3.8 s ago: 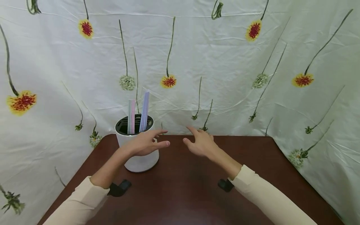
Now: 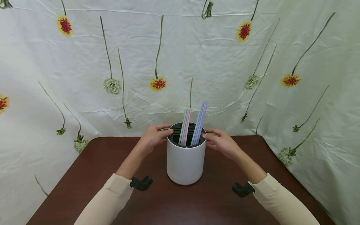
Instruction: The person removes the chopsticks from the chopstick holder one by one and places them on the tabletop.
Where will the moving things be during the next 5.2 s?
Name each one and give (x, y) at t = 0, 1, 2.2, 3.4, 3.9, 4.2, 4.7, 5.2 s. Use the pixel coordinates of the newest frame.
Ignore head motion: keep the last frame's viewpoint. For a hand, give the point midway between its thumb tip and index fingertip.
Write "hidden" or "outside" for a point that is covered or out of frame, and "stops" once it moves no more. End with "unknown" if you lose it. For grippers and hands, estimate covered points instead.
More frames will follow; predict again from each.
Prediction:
purple straw-like chopstick: hidden (200, 124) (217, 98) (283, 170) (279, 172) (276, 174) (271, 177) (271, 177)
right hand: (197, 133) (195, 126) (213, 92) (274, 159) unknown

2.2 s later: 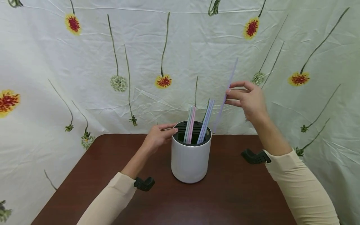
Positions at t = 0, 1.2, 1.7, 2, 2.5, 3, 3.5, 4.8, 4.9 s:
purple straw-like chopstick: (226, 96) (289, 168) (285, 171) (282, 172) (278, 175) stops
blue straw-like chopstick: hidden hidden hidden hidden hidden hidden (206, 122) (244, 102) (251, 106)
right hand: (220, 89) (279, 157) unknown

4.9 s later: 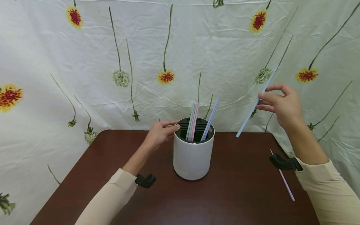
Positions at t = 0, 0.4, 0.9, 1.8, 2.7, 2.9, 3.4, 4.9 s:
blue straw-like chopstick: (256, 103) (273, 133) (279, 163) (278, 171) stops
purple straw-like chopstick: hidden hidden hidden hidden hidden hidden (212, 119) (232, 98)
right hand: (255, 92) (266, 122) (270, 149) (267, 159) (262, 149) (249, 136) (215, 118) (230, 90)

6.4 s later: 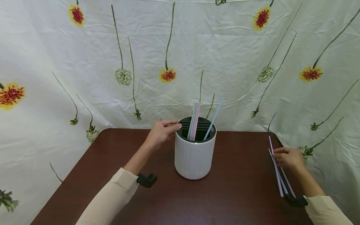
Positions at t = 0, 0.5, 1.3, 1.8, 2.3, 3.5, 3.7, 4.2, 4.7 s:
purple straw-like chopstick: (276, 166) (276, 170) (274, 174) stops
blue straw-like chopstick: (214, 119) (214, 119) (214, 119) (214, 119) (213, 120) (260, 107) (267, 126) (271, 160) (272, 171)
right hand: (267, 153) (266, 160) (261, 151) (226, 121) (206, 119) (256, 97) (259, 114) (263, 149) (262, 158)

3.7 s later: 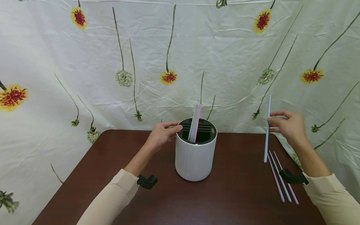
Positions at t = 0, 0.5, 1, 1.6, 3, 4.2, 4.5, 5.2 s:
blue straw-like chopstick: (268, 128) (272, 162) (272, 173) (272, 176) stops
pink straw-like chopstick: hidden hidden hidden hidden (197, 124) (230, 99) (254, 107) (268, 154)
right hand: (260, 115) (264, 150) (262, 160) (261, 157) (190, 125) (228, 87) (249, 94) (259, 139)

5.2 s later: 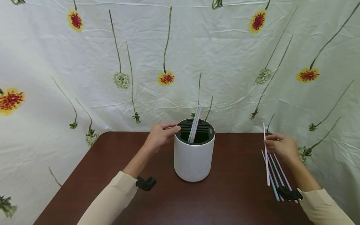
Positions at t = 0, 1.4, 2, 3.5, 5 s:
pink straw-like chopstick: (266, 154) (265, 174) stops
pink straw-like chopstick: (195, 124) (195, 124) (195, 124) (196, 124) (265, 144)
right hand: (257, 138) (256, 158) (233, 132) (190, 124) (257, 128)

